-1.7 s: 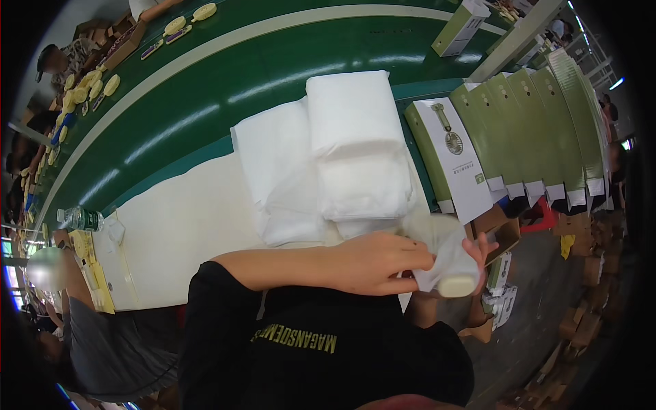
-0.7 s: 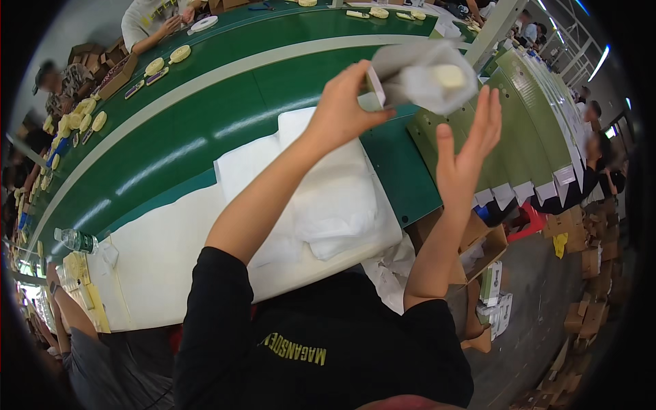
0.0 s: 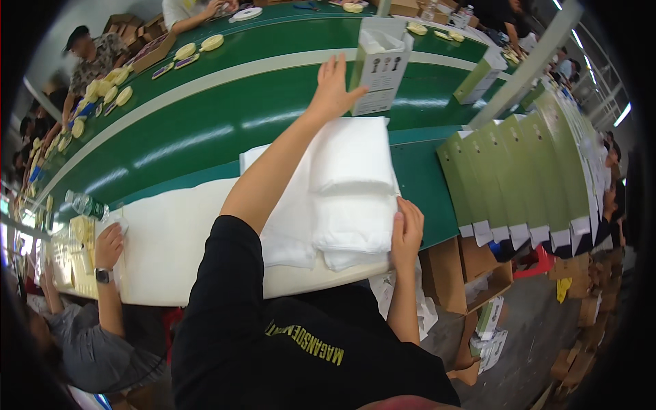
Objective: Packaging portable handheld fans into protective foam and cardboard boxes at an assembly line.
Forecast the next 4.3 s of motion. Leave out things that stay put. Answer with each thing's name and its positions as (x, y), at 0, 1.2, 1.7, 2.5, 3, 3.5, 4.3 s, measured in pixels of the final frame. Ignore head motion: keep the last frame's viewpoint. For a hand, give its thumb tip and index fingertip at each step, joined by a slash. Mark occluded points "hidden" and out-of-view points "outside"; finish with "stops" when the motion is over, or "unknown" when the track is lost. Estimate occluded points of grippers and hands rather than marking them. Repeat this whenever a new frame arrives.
green and white fan box: (380, 70) (349, 77) stops
left hand: (365, 91)/(346, 58) (225, 218)/(221, 225) (228, 223)/(224, 223) (229, 215)/(229, 216) (272, 227)/(267, 215) (272, 233)/(269, 223) (277, 230)/(270, 230)

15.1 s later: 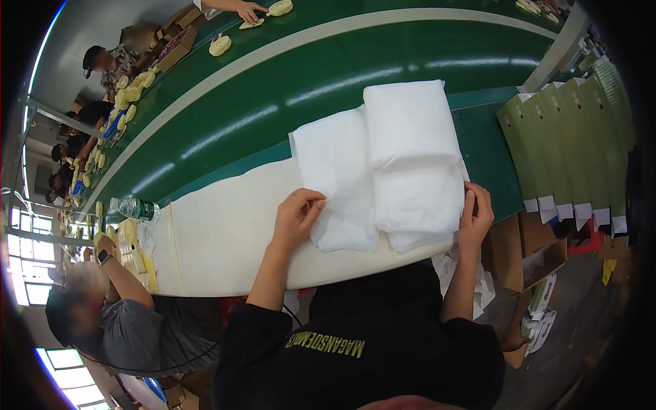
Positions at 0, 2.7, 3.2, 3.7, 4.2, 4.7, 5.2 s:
cream handheld fan: hidden (185, 218) (185, 218) (185, 218) (200, 218) (443, 210) (474, 222)
right hand: (471, 192)/(467, 184) (466, 163)/(462, 134) (336, 266)/(320, 251) (338, 259)/(324, 245) (337, 267)/(324, 250) (457, 215)/(430, 182) (498, 227)/(452, 222)

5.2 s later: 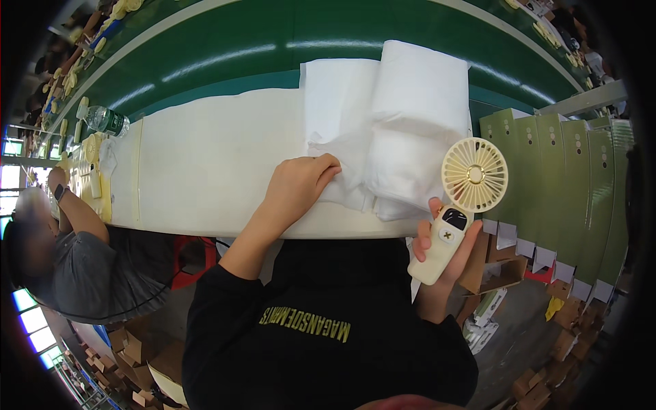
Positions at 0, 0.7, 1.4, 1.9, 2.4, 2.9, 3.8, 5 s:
cream handheld fan: (460, 210) (373, 214) (417, 185) (406, 131) (492, 271) (590, 265) hidden hidden
white foam sleeve: (338, 133) (343, 148) (375, 152) (401, 131) (480, 267) (582, 264) hidden hidden
green and white fan box: hidden hidden hidden hidden (627, 214) (604, 135) (432, 15) (432, 15)
cream handheld fan: hidden hidden hidden (170, 162) (170, 162) (170, 162) (170, 162) (468, 209)
left hand: (336, 174)/(333, 171) (351, 157)/(352, 170) (378, 228)/(380, 194) (384, 211)/(390, 167) unknown
right hand: (481, 223)/(440, 203) (373, 249)/(375, 200) (394, 205)/(422, 177) (428, 223)/(453, 233) (524, 278)/(507, 235) unknown

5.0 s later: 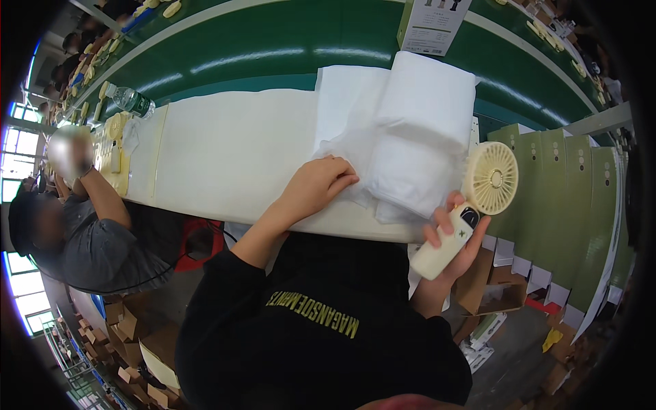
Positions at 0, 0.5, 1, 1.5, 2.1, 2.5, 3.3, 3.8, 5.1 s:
cream handheld fan: (472, 208) (380, 209) (400, 175) (385, 167) (386, 137) (480, 264) outside hidden hidden
white foam sleeve: (346, 138) (347, 142) (376, 154) (385, 127) (387, 147) (470, 258) outside hidden hidden
green and white fan box: (600, 236) (600, 236) (600, 236) (600, 236) (600, 236) (599, 248) (483, 2) (415, 6) (425, 17)
cream handheld fan: hidden hidden hidden hidden hidden hidden (168, 147) (168, 147) (430, 167)
left hand: (351, 180)/(348, 176) (340, 159)/(346, 166) (382, 228)/(377, 205) (348, 211)/(373, 184) (361, 187)/(357, 159) (579, 257)/(610, 269) (428, 32)/outside (387, 15)/outside (343, 185)/(338, 176)
right hand: (487, 215)/(465, 186) (378, 240)/(377, 198) (390, 202)/(417, 170) (425, 172)/(430, 162) (398, 212)/(403, 208) (473, 280)/(478, 235) (509, 86)/(570, 67) (421, 162)/(443, 130) (448, 189)/(437, 156)

